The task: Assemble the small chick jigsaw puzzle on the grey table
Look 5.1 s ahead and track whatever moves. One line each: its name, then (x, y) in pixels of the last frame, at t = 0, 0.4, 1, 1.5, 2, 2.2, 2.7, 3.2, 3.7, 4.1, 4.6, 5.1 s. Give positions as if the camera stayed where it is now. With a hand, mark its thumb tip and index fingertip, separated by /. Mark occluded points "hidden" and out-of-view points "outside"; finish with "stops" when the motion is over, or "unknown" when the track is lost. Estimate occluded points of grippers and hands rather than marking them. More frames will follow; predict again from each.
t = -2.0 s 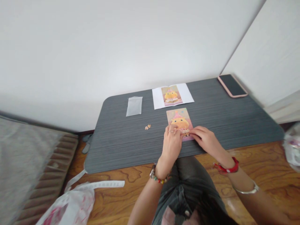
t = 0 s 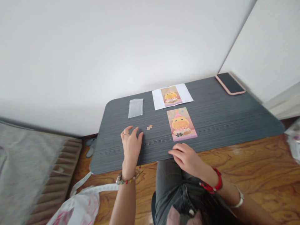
small orange jigsaw piece: (150, 127) (150, 127) (163, 139) (163, 145) (163, 145) (163, 145) (176, 139) (182, 133) (180, 133) hidden hidden hidden
left hand: (140, 133)/(139, 129) (148, 129)/(147, 127) (159, 140)/(159, 140) (160, 147)/(160, 145) (159, 145)/(160, 147) (158, 145)/(159, 146) (170, 140)/(172, 141) (177, 135)/(179, 136) (175, 135)/(177, 136) (175, 139)/(179, 135) (175, 141)/(180, 137) (170, 137)/(171, 128)
right hand: (175, 155)/(169, 156) (164, 153)/(160, 155) (169, 145)/(163, 141) (166, 145)/(166, 147) (167, 144)/(167, 146) (167, 144)/(167, 146) (180, 138)/(179, 140) (187, 133)/(186, 136) (184, 132)/(184, 135) (184, 133)/(183, 135) (185, 139)/(183, 139) (193, 131)/(191, 123)

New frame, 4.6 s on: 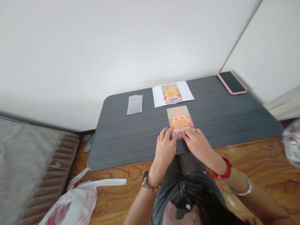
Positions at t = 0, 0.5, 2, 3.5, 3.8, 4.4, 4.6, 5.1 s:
left hand: (174, 140)/(179, 136) (170, 135)/(171, 127) (170, 127)/(166, 113) (170, 126)/(166, 112) (170, 127)/(166, 112) (164, 116)/(159, 103) (164, 112)/(161, 103) (165, 112)/(162, 104)
right hand: (185, 137)/(182, 137) (193, 130)/(190, 121) (189, 125)/(185, 112) (188, 122)/(184, 111) (188, 122)/(184, 110) (188, 110)/(185, 100) (185, 108)/(182, 98) (184, 109)/(182, 102)

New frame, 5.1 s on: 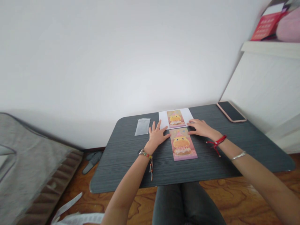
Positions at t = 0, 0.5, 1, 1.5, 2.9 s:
chick jigsaw puzzle: (183, 144) (194, 144) (218, 150) (226, 152) (230, 152)
white reference sheet with chick picture: (176, 119) (185, 119) (204, 121) (211, 122) (214, 122)
left hand: (170, 135)/(167, 127) (180, 136)/(177, 128) (204, 140)/(198, 131) (211, 141)/(205, 131) (199, 160)/(197, 168)
right hand: (188, 133)/(187, 126) (198, 132)/(196, 127) (222, 136)/(218, 129) (231, 138)/(225, 130) (265, 148)/(262, 155)

